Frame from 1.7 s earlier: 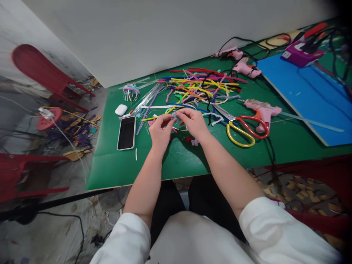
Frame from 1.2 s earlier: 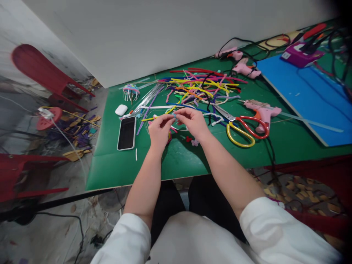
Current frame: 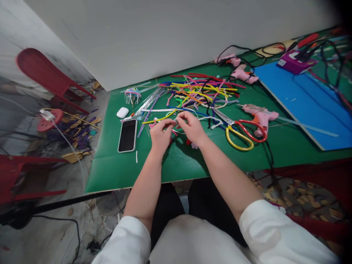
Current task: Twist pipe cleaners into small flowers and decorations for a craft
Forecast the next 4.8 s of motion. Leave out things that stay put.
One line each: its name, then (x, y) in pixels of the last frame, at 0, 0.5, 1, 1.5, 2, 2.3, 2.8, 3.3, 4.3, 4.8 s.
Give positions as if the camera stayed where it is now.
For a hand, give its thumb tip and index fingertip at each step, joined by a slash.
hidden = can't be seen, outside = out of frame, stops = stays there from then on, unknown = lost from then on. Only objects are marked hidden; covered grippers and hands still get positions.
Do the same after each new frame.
light blue pipe cleaner: (175, 121) (174, 120) (175, 121) (174, 119) (175, 121) (174, 121) (174, 119) (174, 120) (172, 122) (177, 131)
left hand: (173, 124)/(175, 122) (175, 124)/(173, 122) (175, 124)/(175, 122) (175, 121)/(172, 119) (175, 122)/(174, 119) (173, 120)/(173, 118) (176, 124)/(171, 112) (175, 123)/(171, 111) (173, 122)/(169, 118) (173, 130)/(169, 126)

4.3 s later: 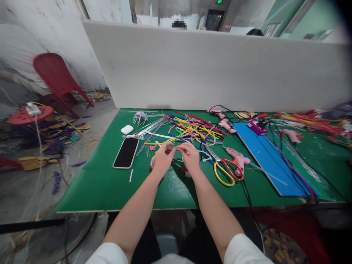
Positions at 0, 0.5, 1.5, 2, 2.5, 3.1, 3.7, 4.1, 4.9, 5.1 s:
light blue pipe cleaner: (175, 149) (181, 158) (173, 164) (177, 167) (176, 166) (176, 166) (174, 163) (178, 159) (183, 156) (183, 156)
left hand: (176, 150)/(173, 146) (179, 156)/(177, 152) (172, 164)/(172, 160) (175, 169)/(175, 166) (172, 165)/(172, 161) (174, 165)/(174, 162) (174, 167)/(173, 156) (141, 140)/(140, 140) (146, 139)/(145, 138) (145, 140)/(144, 136)
right hand: (178, 148)/(176, 149) (182, 152)/(181, 154) (176, 167)/(173, 166) (179, 164)/(178, 165) (182, 164)/(178, 167) (178, 167)/(178, 163) (179, 166)/(178, 160) (182, 161)/(184, 156) (186, 159)/(187, 153) (187, 159)/(188, 153)

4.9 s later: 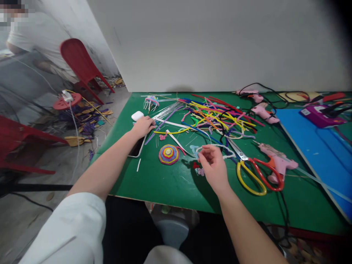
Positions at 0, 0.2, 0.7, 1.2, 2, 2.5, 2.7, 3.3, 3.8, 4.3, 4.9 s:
light blue pipe cleaner: (196, 151) (197, 151) (196, 150) (196, 149) (211, 143) (194, 154) (195, 156) (195, 152) (202, 162) (202, 161) (199, 159)
small light blue pipe cleaner flower: (152, 121) (152, 120) (152, 118) (155, 111) (185, 138) stops
left hand: (155, 127)/(155, 125) (155, 128)/(154, 124) (154, 121)/(154, 118) (156, 112)/(157, 110) (179, 131)/(180, 124) (195, 159)/(196, 161) (196, 160)/(194, 164) (190, 154)/(190, 153) (196, 161)/(195, 161) (194, 164)/(193, 161) (196, 165)/(193, 155)
right hand: (200, 155)/(202, 148) (200, 155)/(203, 148) (200, 154)/(203, 148) (201, 154)/(204, 147) (215, 148)/(222, 142) (199, 159)/(199, 157) (201, 160)/(199, 160) (201, 160)/(200, 158) (209, 157)/(212, 155) (204, 163)/(196, 164) (199, 160)/(199, 164)

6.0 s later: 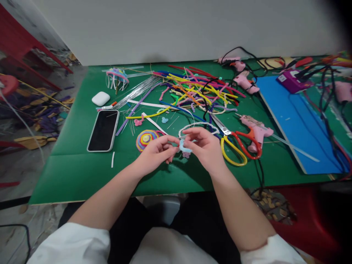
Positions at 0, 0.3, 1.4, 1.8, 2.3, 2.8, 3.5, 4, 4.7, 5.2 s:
light blue pipe cleaner: (183, 147) (179, 144) (176, 144) (163, 148) (191, 121) (181, 147) (178, 147) (176, 156) (173, 152) (176, 147)
left hand: (179, 149)/(180, 145) (175, 143)/(175, 137) (168, 141)/(169, 138) (159, 136)/(159, 131) (174, 148)/(180, 143) (176, 151)/(182, 146) (172, 150)/(179, 148) (177, 157)/(168, 149) (173, 150)/(169, 144) (177, 146)/(172, 144)
right hand: (181, 143)/(182, 135) (183, 141)/(178, 139) (184, 141)/(180, 142) (165, 161)/(171, 164) (199, 133)/(192, 138) (183, 149)/(182, 157) (178, 149)/(178, 151) (179, 154)/(177, 156) (182, 149)/(175, 151) (182, 146)/(176, 146)

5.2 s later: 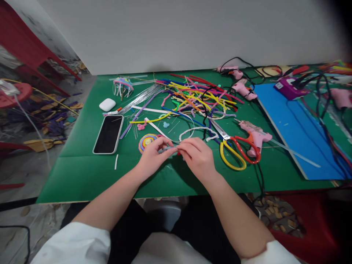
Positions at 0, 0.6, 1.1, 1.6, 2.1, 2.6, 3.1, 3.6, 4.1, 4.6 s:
light blue pipe cleaner: (176, 150) (181, 157) (184, 178) (183, 177) (180, 154) (181, 151) (180, 157) (178, 152) (176, 149) (176, 147)
left hand: (177, 149)/(173, 148) (174, 157)/(182, 156) (176, 163)/(181, 162) (175, 163)/(181, 162) (174, 154)/(177, 154) (172, 154)/(180, 151) (172, 153)/(181, 154) (173, 153)/(176, 153) (174, 152)/(175, 154) (173, 151)/(176, 148)
right hand: (182, 149)/(176, 149) (180, 155)/(181, 157) (181, 170)/(176, 173) (180, 173)/(178, 171) (184, 158)/(184, 160) (182, 153)/(180, 151) (180, 157)/(182, 161) (183, 153)/(180, 156) (183, 152)/(177, 150) (180, 149)/(177, 150)

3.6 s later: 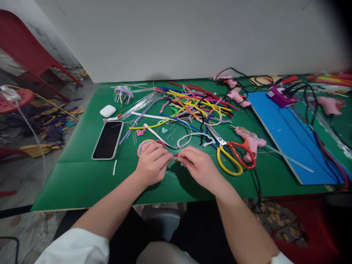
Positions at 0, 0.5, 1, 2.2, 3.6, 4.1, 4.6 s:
light blue pipe cleaner: (175, 158) (174, 155) (174, 153) (152, 164) (156, 162) (154, 165) (154, 166)
left hand: (171, 159)/(174, 158) (172, 157)/(173, 159) (171, 156)/(174, 154) (139, 172)/(145, 166) (138, 168)/(144, 164) (139, 171)/(144, 167) (147, 174)/(150, 167)
right hand: (180, 158)/(177, 162) (181, 157)/(174, 156) (178, 155)/(174, 155) (165, 163)/(162, 164) (174, 162)/(170, 161) (172, 162)/(166, 161) (159, 167)/(160, 170)

